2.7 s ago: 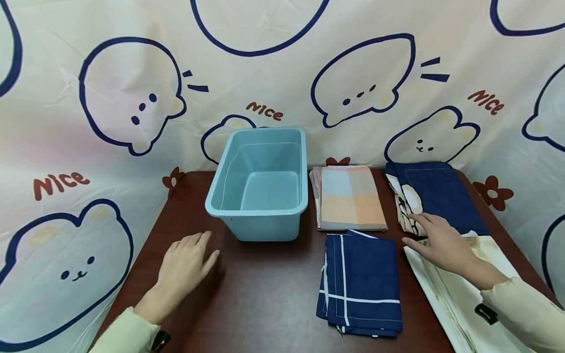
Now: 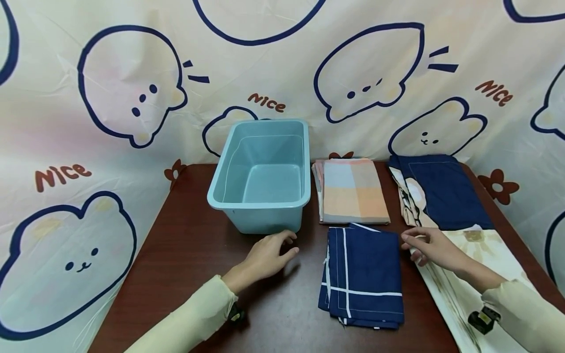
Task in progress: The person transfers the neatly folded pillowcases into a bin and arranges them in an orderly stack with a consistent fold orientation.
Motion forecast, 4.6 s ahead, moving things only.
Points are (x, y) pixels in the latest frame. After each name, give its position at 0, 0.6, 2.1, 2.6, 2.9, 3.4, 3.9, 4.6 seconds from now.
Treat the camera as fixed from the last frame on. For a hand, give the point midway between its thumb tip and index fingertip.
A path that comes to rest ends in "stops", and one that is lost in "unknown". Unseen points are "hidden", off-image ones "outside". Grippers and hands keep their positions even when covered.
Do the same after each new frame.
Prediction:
left hand: (292, 243) (302, 246) (326, 254) (328, 254) (328, 253) (337, 255) (347, 256) (343, 262)
right hand: (396, 236) (397, 242) (386, 253) (377, 252) (379, 256) stops

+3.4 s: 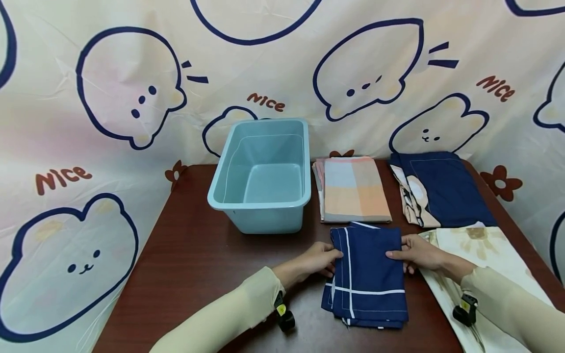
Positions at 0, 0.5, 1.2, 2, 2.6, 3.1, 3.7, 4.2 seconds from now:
left hand: (338, 254) (348, 255) (344, 261) (340, 266) (339, 267) (338, 266) (342, 260) (346, 254)
right hand: (381, 255) (381, 255) (383, 256) (382, 256) (385, 258) (382, 252) (390, 246) (390, 241)

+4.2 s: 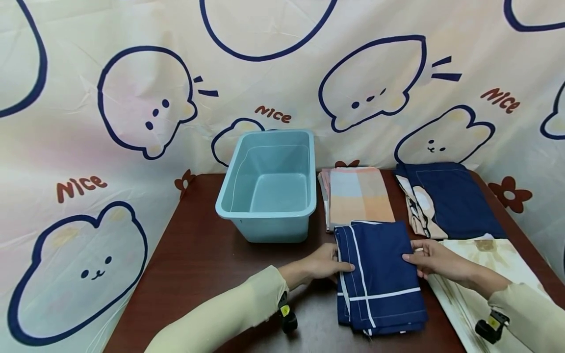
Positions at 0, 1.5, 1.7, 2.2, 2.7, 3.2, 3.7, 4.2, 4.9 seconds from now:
navy folded pillowcase with white stripes: (379, 276) (378, 264) (377, 261) (378, 253) (373, 246) (365, 238) (354, 228) (342, 219) (328, 209)
left hand: (352, 263) (349, 250) (347, 247) (348, 236) (343, 228) (335, 221) (323, 211) (311, 202) (297, 192)
right hand: (396, 251) (406, 248) (399, 244) (398, 234) (395, 228) (391, 221) (375, 207) (364, 200) (349, 186)

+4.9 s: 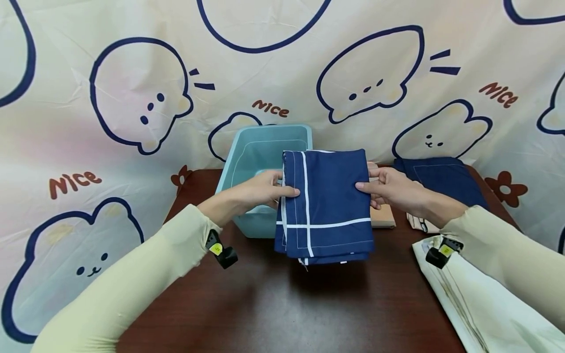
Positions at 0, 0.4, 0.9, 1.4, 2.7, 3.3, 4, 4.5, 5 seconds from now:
navy folded pillowcase with white stripes: (326, 205) (317, 198) (309, 192) (296, 183) (274, 167) (269, 163) (267, 158) stops
left hand: (295, 187) (287, 182) (279, 175) (266, 168) (245, 154) (240, 150) (239, 144) stops
right hand: (347, 181) (340, 175) (333, 171) (321, 165) (299, 151) (293, 146) (291, 144) (291, 140) (288, 145)

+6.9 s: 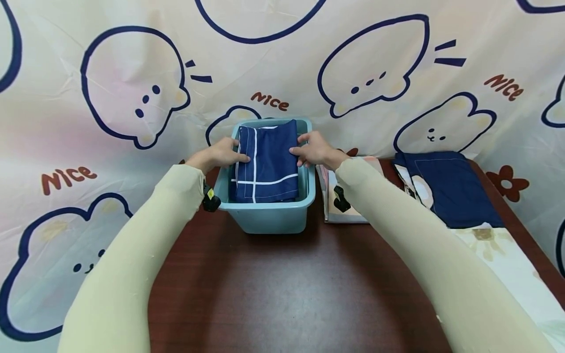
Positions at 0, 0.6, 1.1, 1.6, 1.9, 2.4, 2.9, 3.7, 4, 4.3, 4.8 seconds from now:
navy folded pillowcase with white stripes: (267, 162) (267, 165) (268, 165) (269, 166) (268, 166) (269, 170) (280, 182) stops
left hand: (242, 154) (243, 157) (245, 159) (245, 161) (246, 161) (245, 161) (245, 155) (249, 153) (253, 155) (253, 157) (259, 164)
right hand: (287, 145) (287, 147) (286, 149) (285, 153) (286, 158) (285, 155) (284, 152) (282, 149) (282, 150) (288, 152) (296, 157)

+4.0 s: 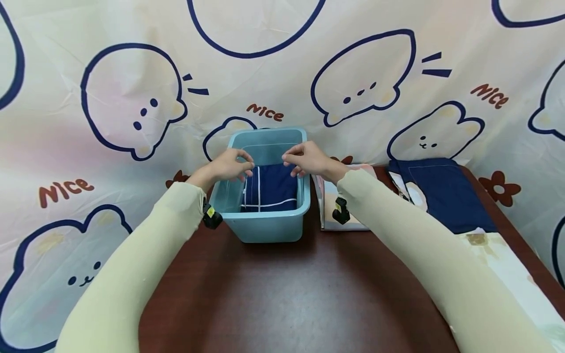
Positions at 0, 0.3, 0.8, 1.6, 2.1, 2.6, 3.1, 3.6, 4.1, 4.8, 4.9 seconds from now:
left hand: (248, 163) (249, 165) (255, 172) (259, 177) (262, 180) (266, 183) (273, 185) (282, 190) (295, 191) (312, 196) (315, 198)
right hand: (277, 158) (283, 160) (291, 165) (305, 176) (313, 180) (323, 184) (332, 186) (342, 188) (350, 188) (362, 189) (363, 189)

